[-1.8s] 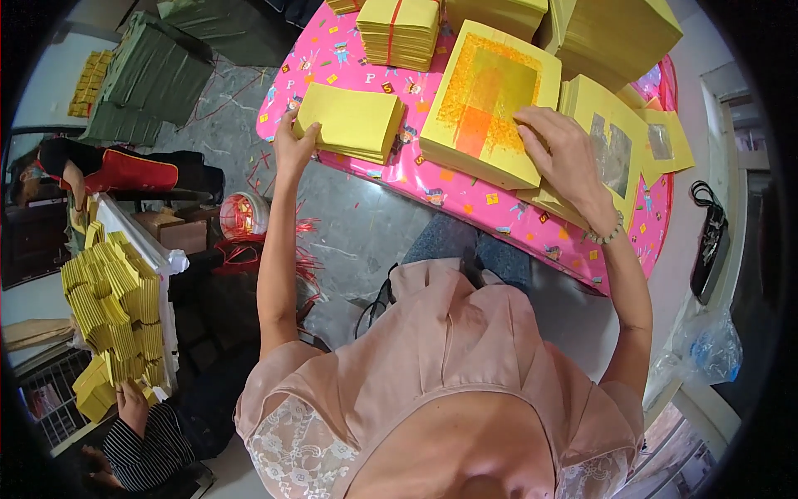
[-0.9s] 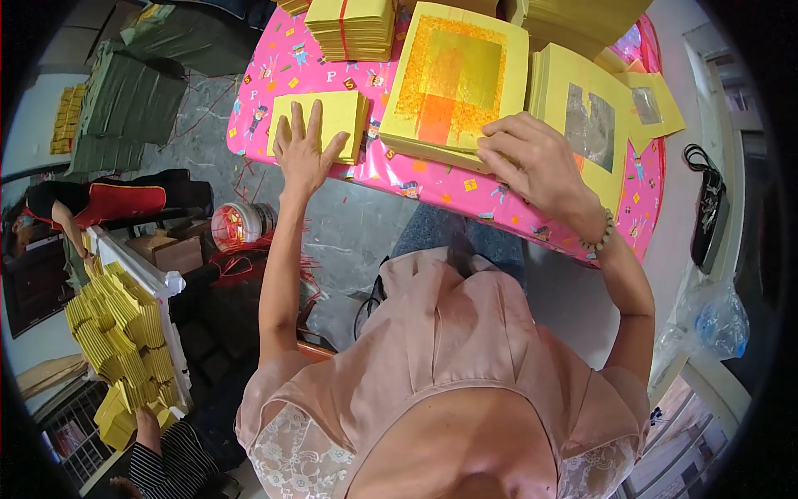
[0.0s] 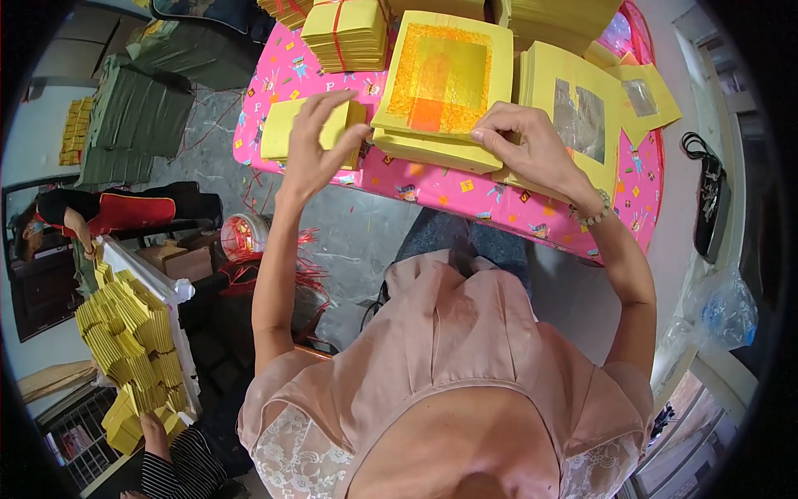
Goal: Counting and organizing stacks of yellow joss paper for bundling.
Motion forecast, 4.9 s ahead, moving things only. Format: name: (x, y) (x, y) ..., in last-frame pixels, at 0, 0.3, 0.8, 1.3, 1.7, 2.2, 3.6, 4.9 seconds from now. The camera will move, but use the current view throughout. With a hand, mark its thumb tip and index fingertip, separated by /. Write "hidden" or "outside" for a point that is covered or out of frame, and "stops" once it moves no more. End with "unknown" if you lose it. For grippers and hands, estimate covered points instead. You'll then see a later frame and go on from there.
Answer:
yellow joss paper sheets with gold foil: (446, 75) (449, 74) (449, 63) (455, 42) (457, 44) (458, 43) (459, 38) (299, 119)
left hand: (365, 128)/(352, 94) (408, 139)/(405, 109) (412, 104)/(405, 77) (469, 106)/(470, 47) (471, 105)/(469, 48) (471, 105)/(468, 51) (453, 107)/(453, 56) (273, 134)/(263, 118)
right hand: (477, 134)/(484, 137) (477, 132)/(484, 136) (481, 121)/(482, 108) (484, 22)/(488, 22) (467, 21)/(466, 20) (463, 24)/(463, 21) (469, 115)/(475, 65) (487, 98)/(484, 81)

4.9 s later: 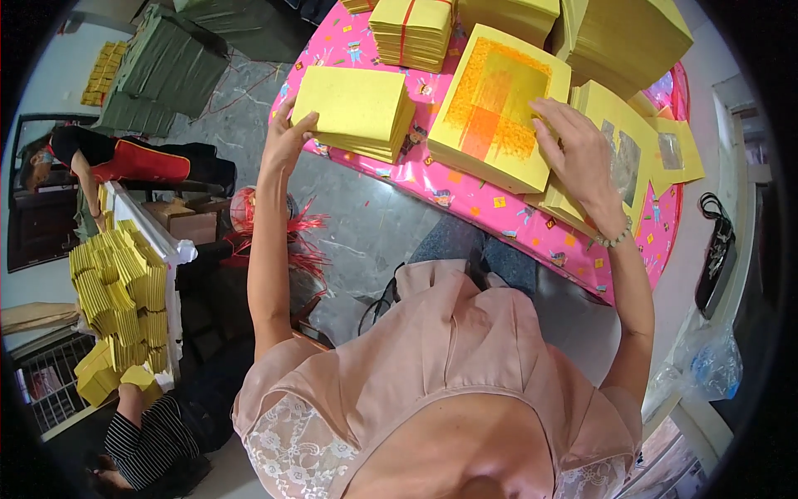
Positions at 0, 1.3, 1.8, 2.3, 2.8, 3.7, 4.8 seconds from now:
yellow joss paper sheets with gold foil: (501, 106) (504, 102) (505, 94) (507, 95) (509, 88) (514, 71) (516, 69)
left hand: (316, 111)/(307, 94) (379, 132)/(362, 98) (375, 110)/(362, 82) (465, 146)/(467, 117) (471, 128)/(465, 111) (520, 126)/(528, 74) unknown
right hand: (540, 125)/(540, 107) (519, 174)/(526, 167) (523, 154)/(527, 157) (521, 154)/(527, 160) (531, 139)/(537, 144) (526, 51)/(525, 43) (526, 136)/(534, 90)

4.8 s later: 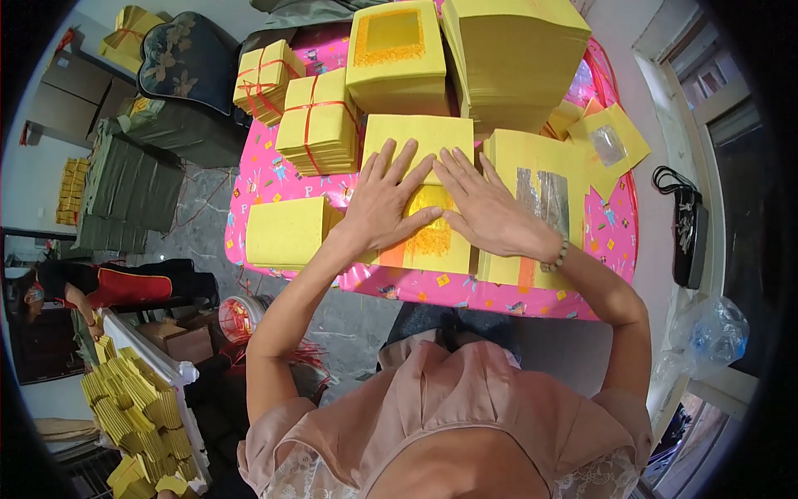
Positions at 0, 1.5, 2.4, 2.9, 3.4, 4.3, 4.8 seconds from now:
yellow joss paper sheets with gold foil: (419, 148) (405, 162) (292, 236) (291, 238) (284, 235) stops
yellow joss paper sheets with gold foil: hidden (402, 212) (402, 212) (402, 212) (402, 212) (408, 198) (408, 192)
right hand: (446, 213)/(441, 162) (432, 178)/(432, 166) (456, 217)/(453, 203) (452, 244)/(451, 226) (443, 263)/(447, 248) (442, 236)/(448, 234) (442, 234)/(449, 233)

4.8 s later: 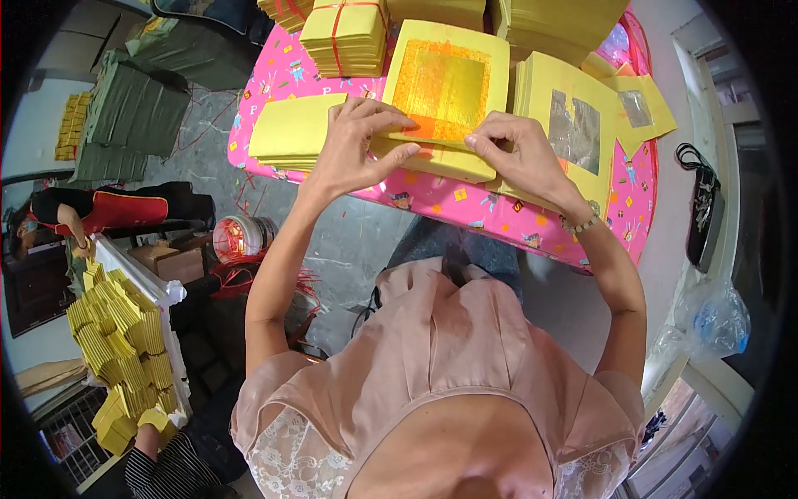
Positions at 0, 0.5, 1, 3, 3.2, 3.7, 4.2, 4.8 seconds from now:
yellow joss paper sheets with gold foil: (445, 82) (450, 64) (453, 56) (456, 55) (456, 55) (456, 50) (419, 52) (303, 128)
left hand: (414, 148)/(408, 128) (423, 109)/(423, 66) (471, 119)/(471, 62) (461, 131)/(461, 69) (455, 126)/(454, 69) (415, 53)/(390, 39) (373, 56)/(351, 36) (272, 138)/(267, 124)
right hand: (471, 141)/(476, 144) (479, 95)/(486, 91) (474, 37)/(478, 33) (467, 134)/(468, 81) (464, 133)/(464, 82) (475, 90)/(476, 73) (467, 101)/(466, 75) (488, 118)/(483, 102)

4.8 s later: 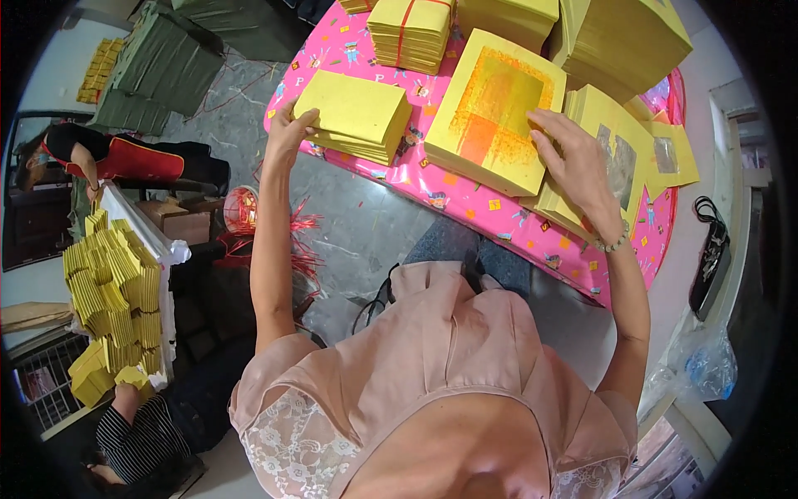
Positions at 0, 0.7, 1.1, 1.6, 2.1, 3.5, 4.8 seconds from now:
left hand: (316, 109)/(312, 95) (316, 116)/(295, 104) (329, 121)/(298, 107) (337, 125)/(321, 102) (342, 120)/(322, 99) (385, 133)/(372, 96) (465, 156)/(466, 135)
right hand: (540, 135)/(537, 119) (538, 138)/(536, 123) (538, 138)/(536, 123) (535, 139)/(532, 120) (405, 118)/(396, 103) (516, 184)/(524, 154) (520, 158)/(521, 159)

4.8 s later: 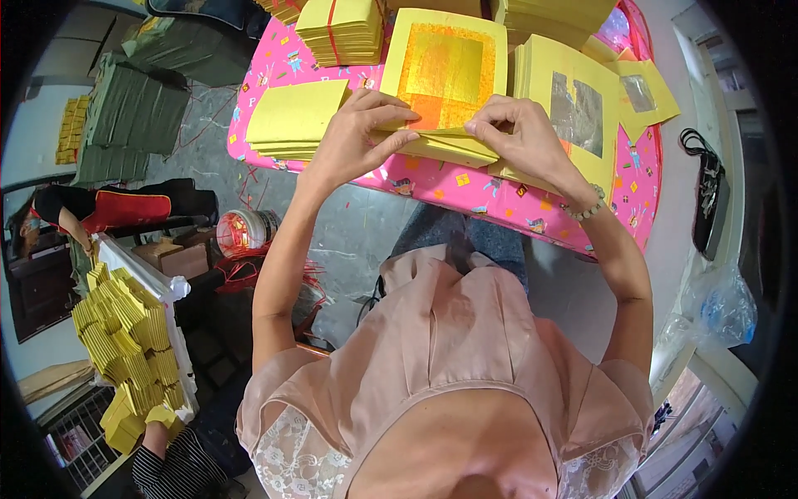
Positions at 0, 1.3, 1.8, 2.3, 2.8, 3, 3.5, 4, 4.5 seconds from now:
yellow joss paper sheets with gold foil: (444, 72) (443, 68) (450, 43) (448, 39) (449, 40) (452, 39) (453, 35) (447, 38) (452, 31)
left hand: (414, 139)/(412, 117) (414, 129)/(414, 113) (424, 86)/(427, 44) (467, 98)/(466, 45) stops
right hand: (472, 126)/(476, 128) (472, 122)/(478, 129) (486, 51)/(492, 49) (466, 12)/(466, 11) (456, 20)/(455, 20) (460, 22)/(458, 15) (474, 111)/(472, 65) (468, 111)/(473, 64) (475, 64)/(483, 60)

